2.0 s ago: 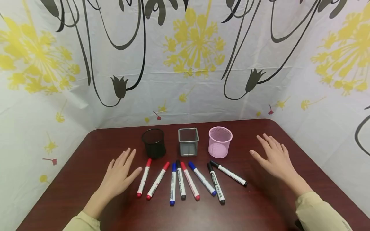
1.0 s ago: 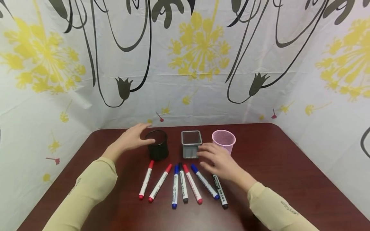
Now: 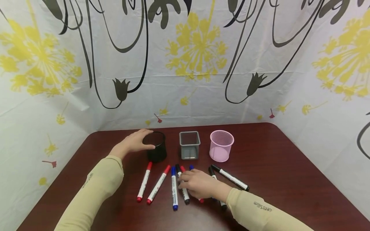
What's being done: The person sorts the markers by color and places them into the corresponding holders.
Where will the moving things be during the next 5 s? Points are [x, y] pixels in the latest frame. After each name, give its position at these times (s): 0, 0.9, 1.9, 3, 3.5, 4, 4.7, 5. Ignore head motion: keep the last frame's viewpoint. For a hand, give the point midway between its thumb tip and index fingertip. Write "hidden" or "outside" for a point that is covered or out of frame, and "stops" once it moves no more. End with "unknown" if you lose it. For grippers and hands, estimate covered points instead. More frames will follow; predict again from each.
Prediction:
white marker with black cap: [183, 185] [186, 199] [180, 165] [172, 131] [170, 126] [166, 120] [162, 116] [160, 115]
right hand: [187, 188] [190, 201] [181, 168] [173, 130] [170, 123] [167, 115] [163, 108] [161, 108]

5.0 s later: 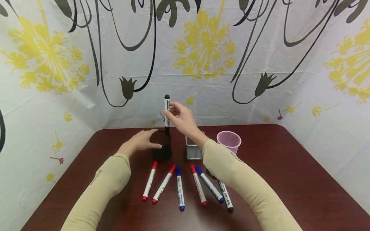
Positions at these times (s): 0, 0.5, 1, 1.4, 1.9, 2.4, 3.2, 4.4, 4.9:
white marker with black cap: [167, 115] [163, 116] [163, 120] [163, 127] [162, 132] [162, 137] stops
right hand: [169, 107] [164, 109] [165, 113] [164, 120] [164, 126] [163, 132] [163, 137] [178, 131] [193, 142]

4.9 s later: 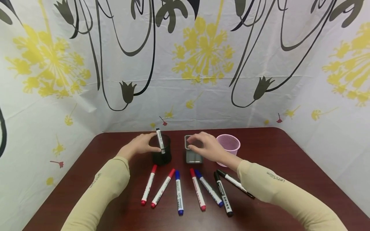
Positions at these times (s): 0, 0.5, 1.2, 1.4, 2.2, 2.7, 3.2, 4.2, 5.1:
white marker with black cap: [223, 193] [223, 193] [223, 193] [225, 192] [226, 194] [225, 194] [224, 182] [218, 175] [189, 158]
right hand: [191, 145] [208, 167] [225, 191] [228, 192] [227, 197] [227, 197] [226, 185] [221, 175] [201, 160]

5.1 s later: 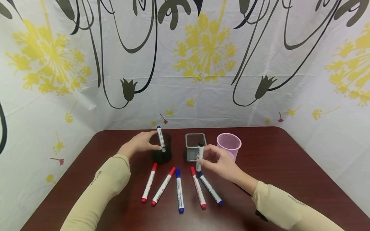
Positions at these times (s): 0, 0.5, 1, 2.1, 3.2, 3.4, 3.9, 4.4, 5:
white marker with black cap: [199, 160] [190, 141] [187, 132] [172, 117] [161, 119] [161, 121] [162, 125] [162, 134] [163, 139]
right hand: [203, 159] [194, 139] [190, 129] [175, 114] [164, 116] [163, 118] [164, 123] [166, 132] [167, 138]

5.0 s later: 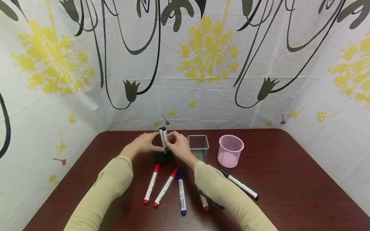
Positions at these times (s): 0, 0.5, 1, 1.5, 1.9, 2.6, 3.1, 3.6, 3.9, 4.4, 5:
white marker with black cap: [240, 185] [240, 185] [240, 185] [240, 185] [240, 185] [240, 185] [245, 186] [246, 184] [244, 186] [237, 181] [229, 177]
right hand: [169, 139] [171, 138] [180, 134] [203, 144] [218, 157] [240, 177] [243, 186] [244, 187] [244, 187] [234, 183] [225, 181]

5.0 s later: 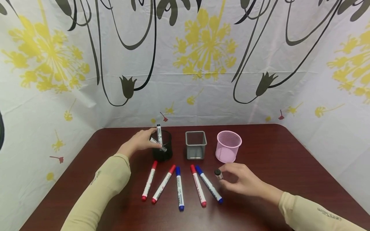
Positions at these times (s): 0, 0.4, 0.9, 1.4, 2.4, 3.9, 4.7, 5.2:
white marker with black cap: [220, 176] [214, 174] [206, 169] [200, 159] [189, 134] [174, 111] [166, 112] [161, 116]
right hand: [222, 178] [217, 177] [210, 172] [203, 162] [191, 135] [176, 110] [168, 110] [164, 115]

